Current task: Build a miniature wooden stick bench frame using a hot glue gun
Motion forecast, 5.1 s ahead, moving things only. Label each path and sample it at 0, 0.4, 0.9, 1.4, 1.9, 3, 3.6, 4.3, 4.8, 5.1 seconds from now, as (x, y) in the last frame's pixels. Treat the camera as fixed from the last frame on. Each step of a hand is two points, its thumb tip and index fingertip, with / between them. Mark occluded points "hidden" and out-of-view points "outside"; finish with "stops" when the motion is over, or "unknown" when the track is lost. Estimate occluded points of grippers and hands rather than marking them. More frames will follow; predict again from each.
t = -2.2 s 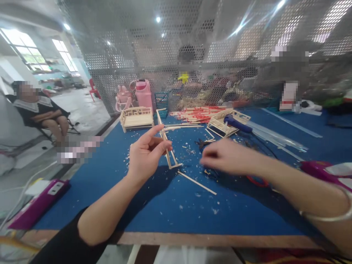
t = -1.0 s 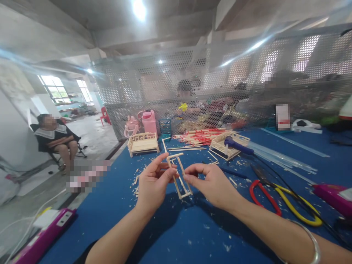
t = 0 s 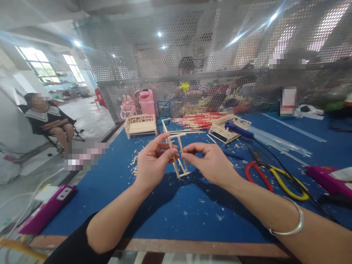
wooden stick bench frame: (174, 150) (175, 150) (177, 151) (178, 154) (179, 153) (180, 156) (181, 154) stops
left hand: (179, 148)/(170, 134) (179, 151)/(173, 136) (183, 155)/(174, 144) (179, 149)/(173, 145) (181, 151)/(175, 148) (183, 154)/(178, 151) (181, 155)/(181, 146) (178, 155)/(182, 148) stops
right hand: (181, 153)/(179, 155) (181, 157)/(179, 159) (185, 161)/(183, 162) (185, 160)/(182, 163) (185, 161)/(182, 164) (185, 165)/(183, 167) (185, 164)/(183, 167) (187, 164)/(184, 167) (188, 165)/(183, 167) (192, 163)/(186, 157)

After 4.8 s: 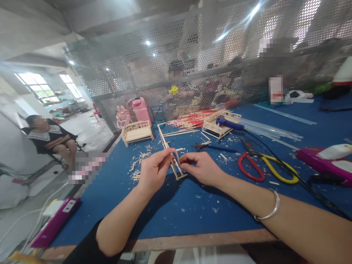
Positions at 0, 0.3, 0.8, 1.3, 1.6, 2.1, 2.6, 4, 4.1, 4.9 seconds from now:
wooden stick bench frame: (173, 155) (172, 154) (175, 154) (174, 153) (172, 152) (164, 150) (168, 152) (170, 162) stops
left hand: (171, 157)/(175, 151) (171, 157)/(175, 151) (176, 162)/(171, 142) (177, 177)/(179, 172) (179, 168)/(178, 173) (182, 153)/(179, 154) (190, 159)/(186, 158) (147, 196)/(142, 192) (149, 194)/(142, 187) (158, 183)/(156, 178)
right hand: (182, 165)/(178, 168) (185, 163)/(180, 158) (191, 165)/(183, 163) (192, 169)/(184, 169) (191, 161)/(185, 158) (179, 161)/(183, 158) (185, 152)/(188, 151) (206, 157)/(199, 144) (205, 156)/(198, 145) (195, 170)/(195, 171)

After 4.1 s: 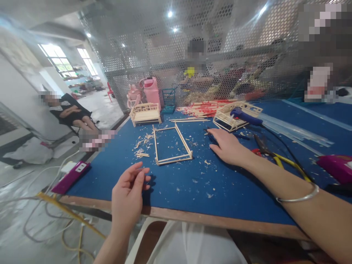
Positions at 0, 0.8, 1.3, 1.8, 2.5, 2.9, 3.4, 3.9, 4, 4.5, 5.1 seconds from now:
wooden stick bench frame: (172, 144) (171, 144) (173, 149) (183, 143) (183, 143) (183, 143) (180, 144) (179, 143) (179, 143) (179, 143) (183, 142)
left hand: (146, 168)/(142, 162) (157, 161)/(156, 157) (156, 163)/(166, 143) (148, 157)/(147, 157) (161, 137)/(164, 139) (165, 143)/(162, 146) (164, 156)/(172, 147) (171, 153)/(170, 156) (171, 154)/(170, 158) (171, 155)/(170, 158) (183, 145)/(181, 141)
right hand: (209, 144)/(204, 133) (195, 155)/(195, 156) (205, 158)/(198, 155) (207, 154)/(198, 150) (210, 135)/(207, 137) (207, 112)/(204, 117) (179, 160)/(177, 158) (173, 159)/(175, 161) (173, 158)/(175, 161) (173, 159)/(175, 161) (209, 155)/(208, 148)

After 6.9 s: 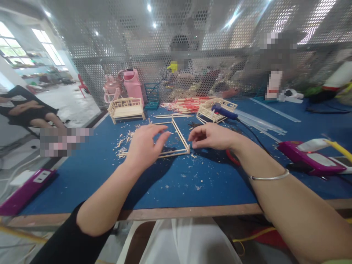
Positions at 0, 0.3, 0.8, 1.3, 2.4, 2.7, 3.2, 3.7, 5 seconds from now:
left hand: (168, 135)/(167, 132) (160, 156)/(153, 154) (142, 149)/(143, 150) (152, 153)/(149, 157) (147, 154)/(148, 157) (148, 159)/(151, 147) (153, 157)/(153, 146) (153, 160)/(155, 146) (154, 133)/(156, 134)
right hand: (192, 148)/(188, 146) (193, 153)/(192, 152) (193, 141)/(201, 146) (192, 150)/(201, 152) (192, 149)/(199, 151) (192, 139)/(185, 138) (169, 155)/(164, 156) (170, 155)/(165, 156) (196, 149)/(190, 150)

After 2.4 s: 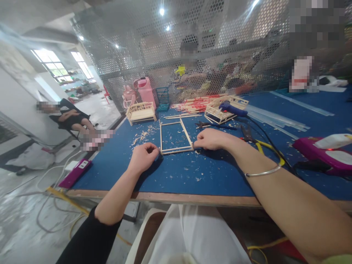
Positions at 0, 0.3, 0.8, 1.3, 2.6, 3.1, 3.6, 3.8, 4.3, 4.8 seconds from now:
wooden stick bench frame: (175, 136) (176, 137) (174, 137) (172, 138) (175, 135) (175, 132) (174, 130) (176, 121) (181, 125) (183, 121)
left hand: (156, 150)/(157, 152) (157, 154)/(160, 144) (161, 152)/(162, 143) (161, 155)/(163, 143) (161, 132)/(163, 133) (179, 151)/(182, 145) (177, 144)/(184, 128) (178, 133)/(174, 114) (191, 125)/(180, 113) (194, 134)/(189, 118)
right hand: (196, 146)/(202, 148) (195, 136)/(189, 136) (175, 151)/(171, 151) (175, 150)/(172, 152) (200, 146)/(195, 147) (200, 149)/(195, 147) (199, 126)/(196, 124) (193, 114)/(194, 122) (192, 107)/(189, 112) (187, 118)/(182, 118)

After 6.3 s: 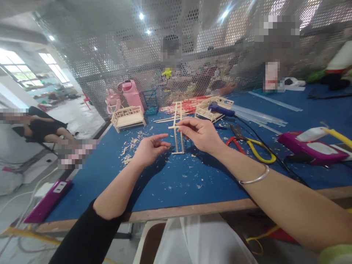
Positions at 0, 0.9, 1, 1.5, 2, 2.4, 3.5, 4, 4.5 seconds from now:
left hand: (168, 149)/(169, 136) (173, 148)/(172, 139) (177, 149)/(177, 135) (181, 151)/(180, 136) (180, 152)/(180, 147) (179, 150)/(180, 148) (177, 154)/(180, 145) (180, 151)/(179, 144) (173, 130)/(175, 134)
right hand: (178, 128)/(176, 129) (178, 128)/(176, 130) (178, 128)/(176, 129) (178, 128)/(176, 129) (179, 128)/(173, 129) (179, 128)/(173, 129) (174, 130)/(166, 132) (176, 131)/(171, 125) (174, 131)/(171, 131)

